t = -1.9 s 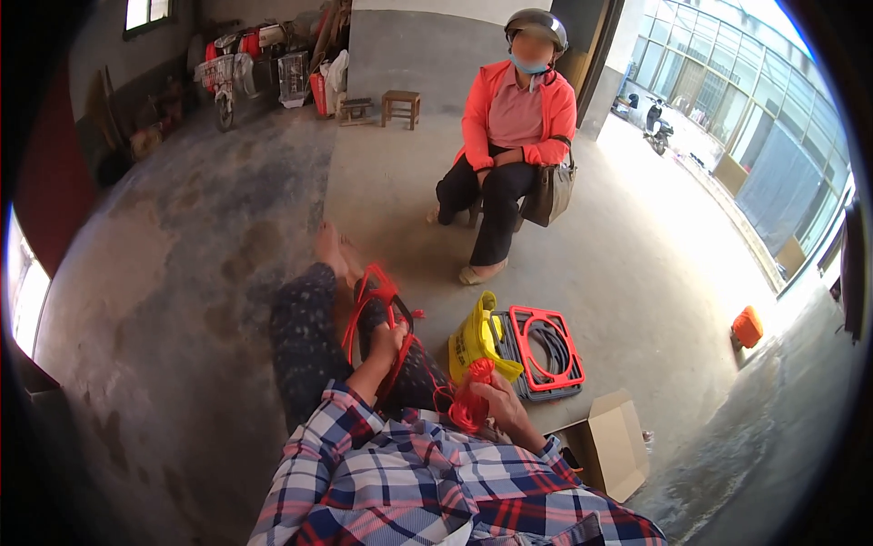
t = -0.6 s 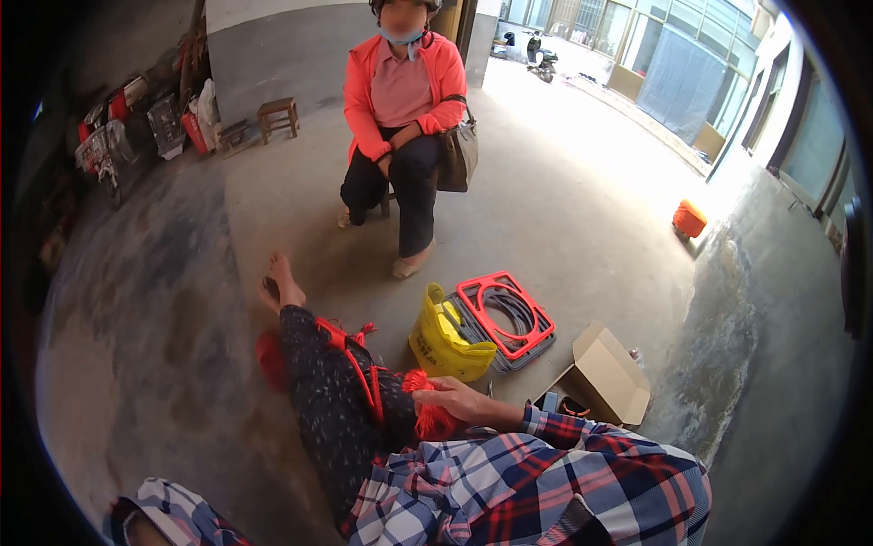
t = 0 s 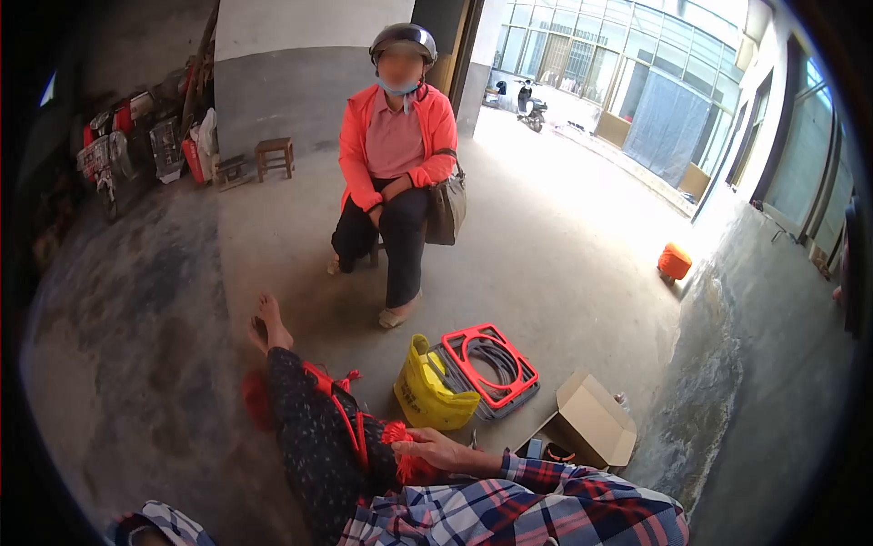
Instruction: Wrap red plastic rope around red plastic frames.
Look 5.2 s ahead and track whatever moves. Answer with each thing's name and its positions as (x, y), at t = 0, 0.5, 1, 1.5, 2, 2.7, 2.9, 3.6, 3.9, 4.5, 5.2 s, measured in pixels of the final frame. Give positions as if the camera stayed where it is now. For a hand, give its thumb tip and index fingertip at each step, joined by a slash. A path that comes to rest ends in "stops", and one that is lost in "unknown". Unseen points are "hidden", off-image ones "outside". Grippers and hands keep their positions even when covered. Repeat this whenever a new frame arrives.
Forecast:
bundle of red plastic rope: (405, 453) (402, 415) (375, 417) (333, 413) (400, 397) (416, 427) (424, 424) (396, 404) (369, 405) (540, 356) (427, 434)
red plastic frame with black strip: (340, 408) (340, 408) (340, 408) (340, 408) (326, 395) (339, 402) (340, 403) (346, 403) (342, 399) (350, 403) (351, 405)
left hand: (270, 305)/(281, 293) (315, 371)/(303, 344) (386, 419)/(379, 396) (333, 410)/(338, 400) (366, 411)/(356, 394) (392, 419)/(388, 415) (392, 419)/(388, 414) (354, 391)/(361, 394) (348, 387)/(347, 388) (354, 387)/(373, 401) (428, 433)/(415, 413)
right hand: (400, 440)/(392, 444) (402, 407)/(386, 401) (409, 415)/(379, 421) (390, 406)/(385, 395) (421, 397)/(415, 380) (417, 414)/(406, 403) (410, 425)/(413, 421) (405, 409)/(391, 393) (383, 414)/(373, 386) (512, 363)/(511, 350) (434, 415)/(416, 423)

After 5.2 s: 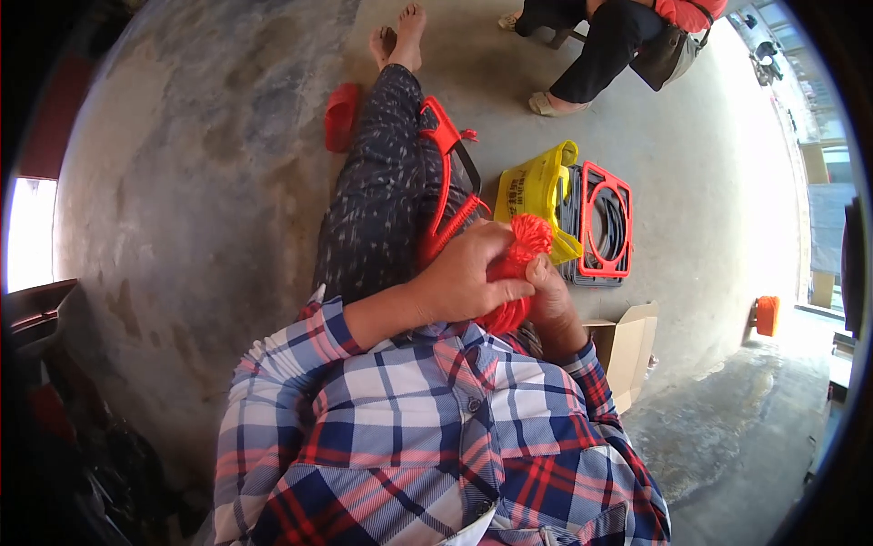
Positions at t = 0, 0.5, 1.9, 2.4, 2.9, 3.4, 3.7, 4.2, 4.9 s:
bundle of red plastic rope: (516, 270) (453, 186) (507, 270) (465, 208) (489, 187) (618, 271) (657, 335) (493, 267) (474, 192)
left hand: (519, 273)/(522, 237) (450, 188)/(458, 171) (484, 214)/(473, 178) (456, 178)/(453, 171) (456, 158)/(459, 173) (451, 162)/(464, 190) (421, 160)/(442, 187) (502, 277)/(504, 234) (452, 201)/(457, 171)
right hand: (538, 254)/(506, 243) (484, 201)/(484, 170) (515, 276)/(497, 250) (473, 215)/(473, 180) (499, 199)/(504, 168) (636, 257)/(617, 244) (668, 314)/(662, 297) (526, 241)/(486, 233) (489, 214)/(491, 178)

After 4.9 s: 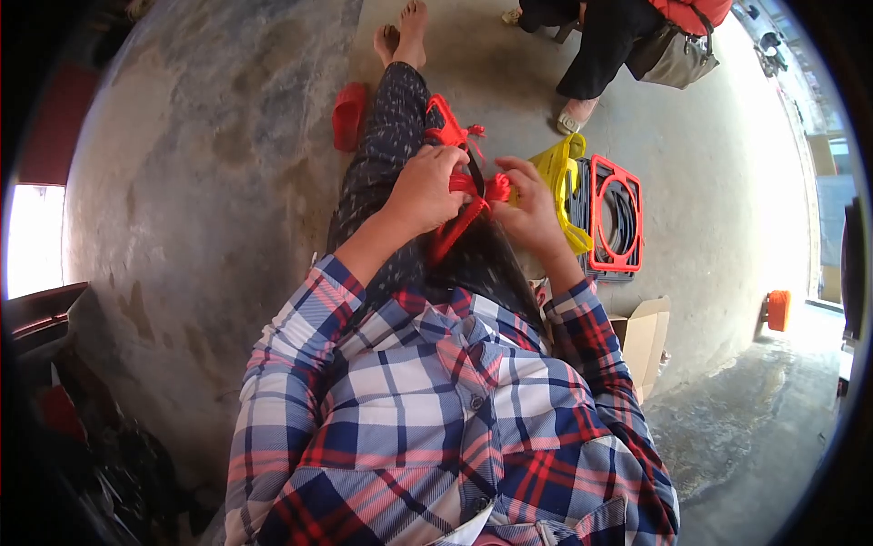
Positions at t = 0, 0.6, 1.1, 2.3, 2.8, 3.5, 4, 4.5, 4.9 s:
bundle of red plastic rope: (480, 187) (662, 280) (519, 244) (493, 175) (622, 244) (506, 223) (538, 238) (450, 135) (480, 183)
red plastic frame with black strip: (454, 173) (456, 159) (448, 149) (451, 142) (451, 150) (451, 149) (452, 152) (447, 165) (456, 152)
left hand: (458, 197)/(463, 166) (494, 220)/(454, 140) (483, 207)/(441, 133) (468, 137)/(470, 150) (464, 179)/(466, 172) (469, 186)/(480, 184) (457, 170)/(464, 180) (460, 141)/(472, 123) (459, 178)/(464, 157)
right hand: (496, 209)/(497, 173) (682, 267)/(676, 251) (497, 236)/(498, 233) (500, 195)/(513, 154) (643, 225)/(621, 197) (510, 205)/(496, 198) (537, 228)/(527, 218) (543, 188)/(516, 189) (490, 197)/(496, 164)

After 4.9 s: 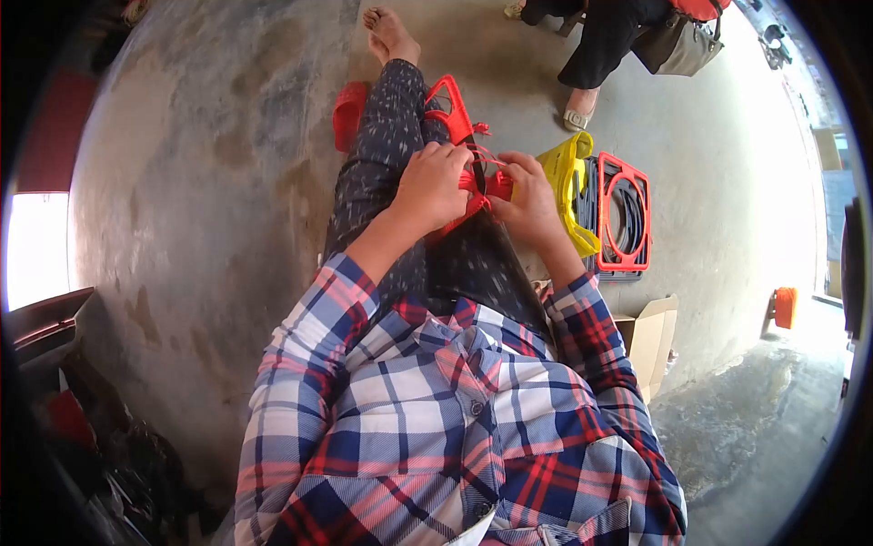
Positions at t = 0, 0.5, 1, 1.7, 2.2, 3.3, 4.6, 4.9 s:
bundle of red plastic rope: (484, 184) (661, 256) (507, 256) (476, 198) (589, 168) (462, 163) (519, 245) (512, 258)
left hand: (463, 180)/(467, 159) (480, 214)/(477, 206) (487, 216)/(478, 203) (460, 171)/(459, 169) (473, 166)/(480, 178) (460, 179)/(464, 146) (489, 224)/(455, 168) (494, 224)/(458, 172)
right hand: (495, 198)/(500, 165) (683, 247)/(668, 219) (498, 239)/(496, 242) (481, 206)/(482, 182) (622, 168)/(612, 147) (558, 188)/(525, 179) (536, 224)/(526, 208) (501, 242)/(498, 240)

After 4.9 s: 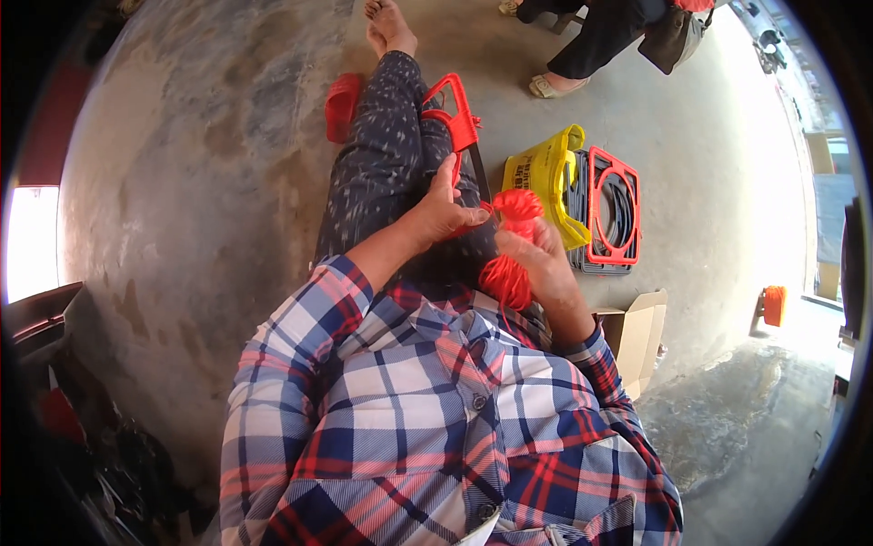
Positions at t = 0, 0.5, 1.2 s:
bundle of red plastic rope: (511, 248) (491, 195) (486, 182)
left hand: (491, 215)/(454, 162) (467, 169)/(463, 157) (457, 142)/(460, 144)
right hand: (500, 232)/(498, 230) (507, 206)/(504, 191) (469, 196)/(477, 162)

